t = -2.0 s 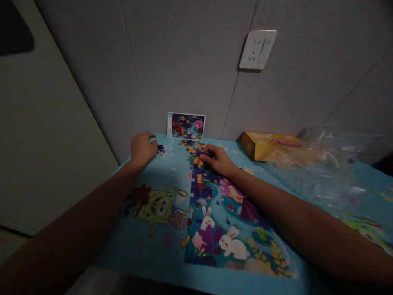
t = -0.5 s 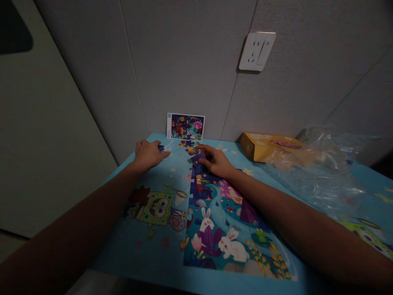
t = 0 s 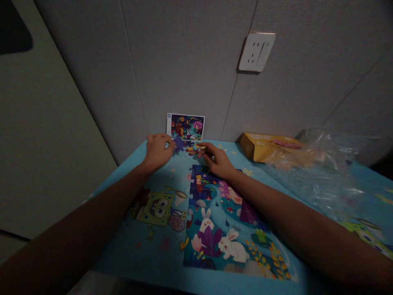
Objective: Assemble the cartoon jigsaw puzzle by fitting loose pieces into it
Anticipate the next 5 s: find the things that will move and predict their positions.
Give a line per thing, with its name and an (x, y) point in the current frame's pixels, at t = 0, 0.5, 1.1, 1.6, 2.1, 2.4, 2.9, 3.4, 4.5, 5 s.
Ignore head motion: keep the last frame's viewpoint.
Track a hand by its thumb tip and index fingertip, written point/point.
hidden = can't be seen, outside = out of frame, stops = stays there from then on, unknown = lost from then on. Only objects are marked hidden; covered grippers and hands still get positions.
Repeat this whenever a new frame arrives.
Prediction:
green and yellow puzzle piece: (201, 152) (213, 156) (212, 156) (210, 157) (210, 157) (210, 157) (210, 157) (210, 157) hidden hidden
purple and orange puzzle piece: (178, 143) (157, 146) (156, 148) (156, 149) (160, 148) (159, 147) (160, 148) (162, 149) hidden hidden
left hand: (173, 143)/(174, 147) (165, 146)/(155, 139) (171, 147)/(166, 138) (186, 168)/(197, 151) (159, 139)/(158, 137) (157, 141)/(156, 139) (163, 153)/(158, 149) (166, 152)/(162, 146) (170, 150)/(164, 144) unknown
right hand: (204, 157)/(197, 146) (217, 150)/(215, 144) (204, 155)/(206, 153) (195, 163)/(198, 152) (212, 151)/(218, 155) (210, 153)/(217, 155) (210, 153)/(217, 156) (211, 152)/(217, 156) (210, 160)/(205, 158) (205, 160)/(199, 154)

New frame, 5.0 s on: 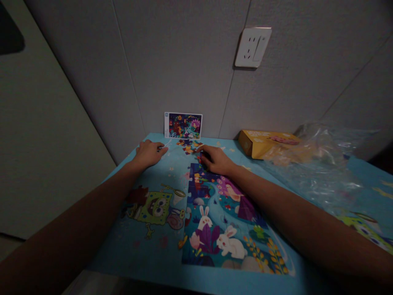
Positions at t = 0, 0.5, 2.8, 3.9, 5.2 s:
right hand: (203, 158)/(196, 152) (203, 160)/(196, 154) (205, 152)/(200, 145) (193, 161)/(189, 156) (194, 145)/(193, 144)

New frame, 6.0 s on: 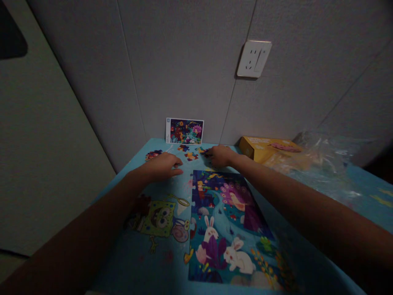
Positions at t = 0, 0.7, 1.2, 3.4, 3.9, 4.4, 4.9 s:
dark red puzzle piece: (142, 204) (136, 215) hidden hidden hidden hidden hidden
purple and orange puzzle piece: (154, 154) (154, 154) (154, 154) hidden (168, 157) (171, 156) (174, 156)
left hand: (181, 172)/(180, 168) (151, 213)/(147, 201) (142, 220)/(150, 207) unknown
right hand: (213, 161)/(207, 157) (221, 164)/(213, 158) (225, 158)/(222, 153) (220, 155)/(224, 156) (210, 159)/(209, 157) (210, 165)/(207, 164) (208, 166)/(205, 165)

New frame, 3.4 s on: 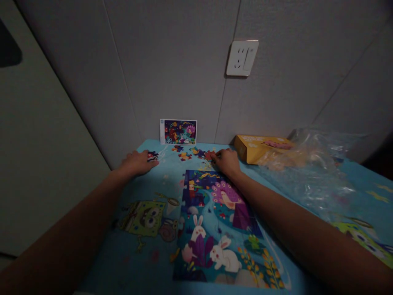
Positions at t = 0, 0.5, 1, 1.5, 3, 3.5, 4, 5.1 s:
dark red puzzle piece: hidden hidden hidden hidden (191, 165) (192, 165) (204, 159) hidden
purple and orange puzzle piece: hidden (163, 157) (165, 156) (168, 156) (181, 166) (180, 166) (186, 173) (181, 171)
right hand: (213, 154)/(218, 155) (202, 159)/(201, 157) (202, 164)/(199, 163) (200, 166)/(197, 165) (195, 164)/(194, 160) (209, 158)/(209, 157) (207, 156)/(207, 156) (193, 169)/(197, 167)

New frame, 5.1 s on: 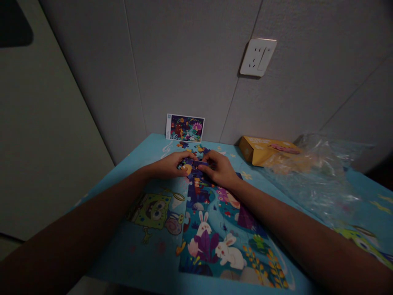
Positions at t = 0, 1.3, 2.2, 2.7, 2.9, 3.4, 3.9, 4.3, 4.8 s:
purple and orange puzzle piece: (187, 167) (171, 153) (185, 166) (186, 170) (185, 171) stops
left hand: (188, 174)/(198, 162) (174, 152)/(170, 150) (185, 165)/(188, 158) (186, 174)/(189, 169) (186, 175)/(188, 172) (187, 175)/(188, 175) (176, 154)/(177, 150) (172, 161)/(171, 156) (176, 160)/(173, 155)
right hand: (199, 166)/(203, 164) (208, 153)/(207, 156) (200, 168)/(191, 165) (207, 175)/(188, 172) (207, 174)/(189, 168) (207, 175)/(190, 171) (207, 177)/(189, 175) (209, 173)/(194, 173) (209, 173)/(195, 174)

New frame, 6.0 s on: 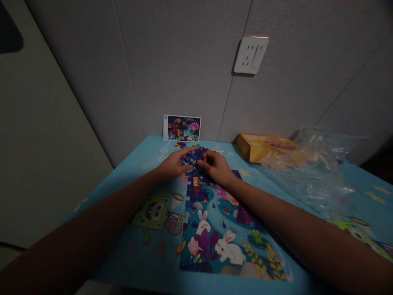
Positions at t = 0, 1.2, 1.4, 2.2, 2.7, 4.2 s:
dark purple puzzle piece: (194, 156) (200, 158) (208, 154) (207, 155) stops
left hand: (193, 168)/(199, 149) (193, 167)/(196, 156) (192, 168)/(196, 156) (191, 169)/(197, 155) (193, 168)/(195, 156) (194, 160)/(192, 159)
right hand: (198, 161)/(203, 164) (204, 156)/(208, 162) (212, 154)/(217, 158) (213, 152)/(215, 157) (203, 155)/(206, 157) (209, 152)/(215, 152)

